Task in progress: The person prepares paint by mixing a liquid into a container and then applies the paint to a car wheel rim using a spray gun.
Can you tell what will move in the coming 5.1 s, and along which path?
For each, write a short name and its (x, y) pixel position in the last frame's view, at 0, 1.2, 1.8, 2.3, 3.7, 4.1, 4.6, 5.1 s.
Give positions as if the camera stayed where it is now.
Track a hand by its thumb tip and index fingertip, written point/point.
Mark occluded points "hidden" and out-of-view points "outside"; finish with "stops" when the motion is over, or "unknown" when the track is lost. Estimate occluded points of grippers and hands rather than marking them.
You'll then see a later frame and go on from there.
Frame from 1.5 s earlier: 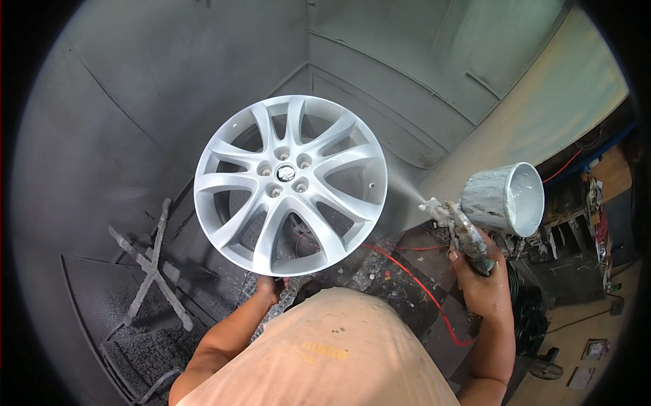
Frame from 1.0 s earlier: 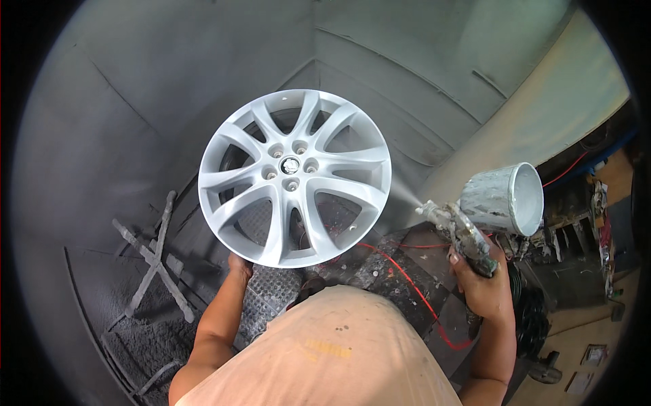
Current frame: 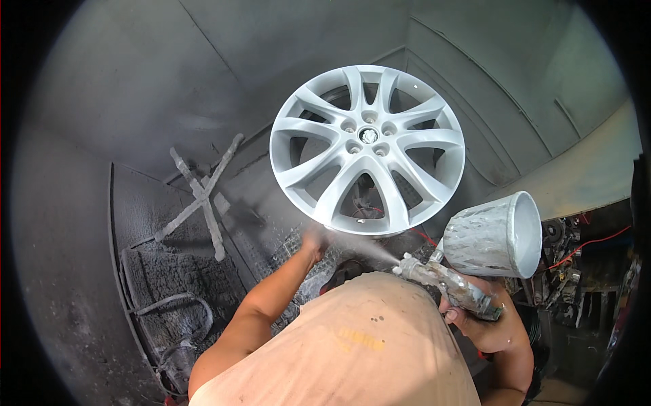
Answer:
silver car wheel rim: (368, 144) (395, 152) (406, 156) (415, 153) (413, 149) (413, 150) (427, 150) (427, 150)
spray gun with metal cup: (466, 264) (526, 246) (527, 258) (545, 251) (561, 220) (550, 237) (501, 254) (465, 281)
left hand: (321, 222)/(326, 219) (348, 224)/(353, 222) (374, 243)/(380, 239) (395, 244)/(401, 242) (368, 225)/(373, 221) (368, 227)/(373, 225) (481, 248)/(479, 255) (448, 287)/(446, 291)
right hand: (448, 315)/(446, 283) (509, 286)/(509, 253) (521, 297)/(512, 273) (546, 296)/(533, 275) (551, 261)/(546, 224) (546, 285)/(538, 253) (493, 278)/(489, 266) (461, 303)/(460, 292)

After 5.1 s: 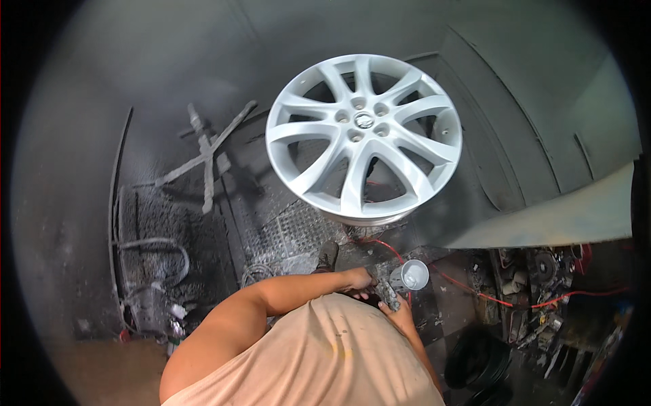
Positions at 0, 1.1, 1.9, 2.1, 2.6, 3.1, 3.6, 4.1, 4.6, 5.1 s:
silver car wheel rim: (363, 132) (363, 132) (363, 132) (363, 132) (363, 132) (363, 132) (366, 134) (368, 137) (371, 139) (382, 142)
spray gun with metal cup: (397, 283) (269, 309) (194, 318) (220, 333) (483, 280) (445, 308) (448, 259) (408, 270) (411, 299) (462, 300)
left hand: (376, 283)/(376, 287) (275, 323)/(279, 323) (290, 340)/(297, 335) (300, 337)/(306, 331) (310, 308)/(314, 304) (311, 258)/(314, 258) (296, 177)/(303, 181) (311, 199)/(316, 201) (334, 229)/(339, 228) (316, 200)/(322, 201)
right hand: (380, 303)/(386, 292) (279, 333)/(274, 325) (206, 341)/(211, 337) (232, 367)/(227, 344) (443, 319)/(448, 300) (407, 364)/(415, 320) (394, 305)/(415, 268) (355, 317)/(369, 273) (370, 354)/(377, 310) (415, 339)/(433, 296)

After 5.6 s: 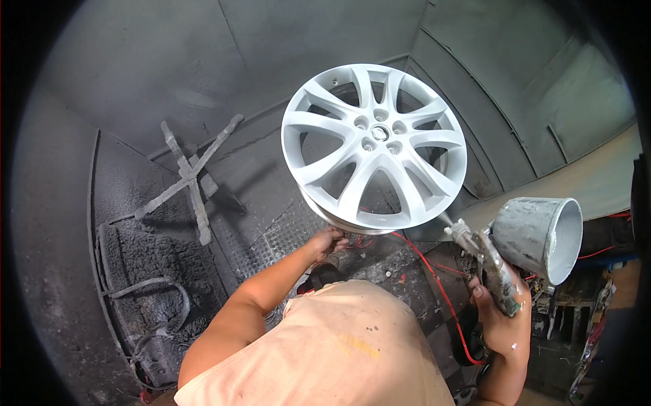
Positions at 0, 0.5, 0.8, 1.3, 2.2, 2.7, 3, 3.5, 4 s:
silver car wheel rim: (376, 143) (384, 141) (390, 139) (291, 397) stops
spray gun with metal cup: (509, 256) (498, 257) (521, 228) (488, 264) (364, 304) (334, 342) (308, 370) (290, 392) (287, 391)
left hand: (341, 233)/(345, 233) (326, 213)/(330, 209) (343, 222)/(346, 217) (362, 233)/(367, 236) (353, 320)/(357, 320) (334, 353)/(337, 351) (317, 383)/(322, 379) (307, 394)/(314, 387) (305, 397)/(313, 390)
right hand: (477, 294)/(484, 260) (471, 308)/(469, 267) (499, 265)/(500, 238) (472, 308)/(465, 271) (378, 329)/(371, 316) (348, 365)/(342, 353) (330, 385)/(324, 375) outside/(305, 401) (310, 399)/(303, 393)

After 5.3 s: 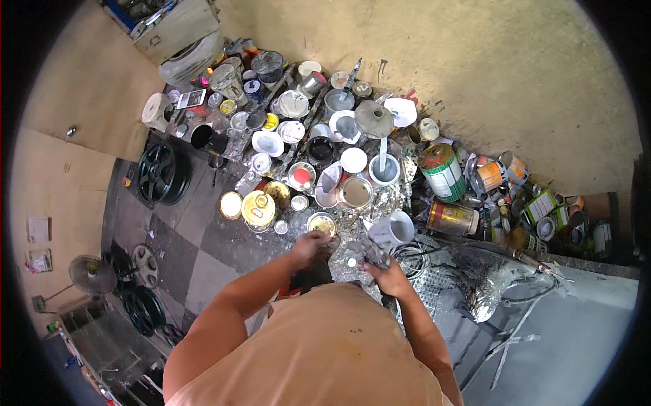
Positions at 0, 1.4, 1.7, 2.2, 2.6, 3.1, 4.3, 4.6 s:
spray gun with metal cup: (382, 244) (394, 214) (432, 322) (436, 338) (441, 334) (454, 338) (441, 335) (433, 329)
left hand: (329, 238)/(330, 238) (306, 221)/(304, 211) (327, 211)/(328, 199) (309, 203)/(308, 202) (322, 269)/(321, 265) (305, 237)/(301, 232) (311, 191)/(314, 189) (321, 196)/(325, 190)
right hand: (366, 265)/(365, 257) (371, 230)/(374, 224) (411, 317)/(414, 318) (418, 336)/(426, 334) (422, 334)/(426, 334) (435, 332)/(436, 332) (423, 328)/(429, 322) (410, 327)/(415, 321)

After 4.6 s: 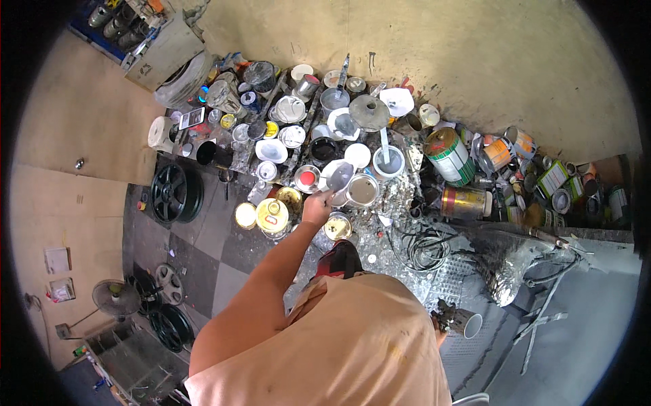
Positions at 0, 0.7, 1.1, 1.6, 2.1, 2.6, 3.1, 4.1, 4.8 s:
spray gun with metal cup: (456, 320) (436, 297) (436, 309) (427, 300) (433, 302) (422, 277) (416, 277) (437, 283) (435, 287)
gray-stained paper strainer: (337, 177) (403, 217) (435, 242) (474, 311) (483, 310) (489, 282) (489, 270) (464, 276) (461, 284)
left hand: (330, 197)/(333, 190) (369, 226)/(379, 217) (400, 250)/(411, 243) (445, 311)/(453, 307) (451, 309)/(458, 305) (454, 281)/(460, 276) (460, 264)/(463, 261) (381, 184)/(389, 145) (381, 181)/(392, 147)
right hand: (433, 319)/(437, 313) (418, 306)/(424, 300) (418, 318)/(424, 311) (420, 312)/(430, 296) (428, 308)/(438, 291) (416, 286)/(423, 270) (408, 286)/(419, 272) (429, 292)/(437, 283) (424, 297)/(436, 288)

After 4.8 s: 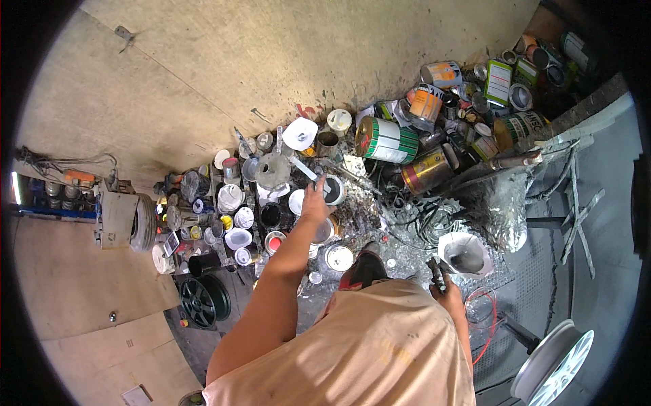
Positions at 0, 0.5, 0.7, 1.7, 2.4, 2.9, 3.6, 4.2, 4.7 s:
spray gun with metal cup: (438, 272) (428, 270) (437, 258) (437, 262) (442, 259) (433, 270) (441, 280) stops
gray-stained paper strainer: (465, 254) (449, 244) (426, 190) (399, 95) stops
clean white paper strainer: (299, 134) (299, 134) (299, 134) (301, 133) (448, 187) (455, 247) (468, 260) stops
orange paint can with stir stick: (330, 190) (329, 191) (329, 191) (329, 191) (329, 191) (329, 191) (338, 188) (402, 225) (473, 266)
left hand: (335, 209)/(323, 174) (420, 250)/(424, 241) (398, 190)/(398, 185) (320, 158)/(316, 153) (419, 221)/(423, 206) (397, 251)/(400, 239) (343, 207)/(330, 171) (398, 246)/(380, 192) (441, 280)/(497, 244)
right hand: (432, 288)/(441, 271) (421, 284)/(429, 265) (422, 284)/(426, 264) (423, 287)/(432, 271) (424, 287)/(433, 269) (428, 282)/(432, 269) (434, 293)/(442, 277) stops

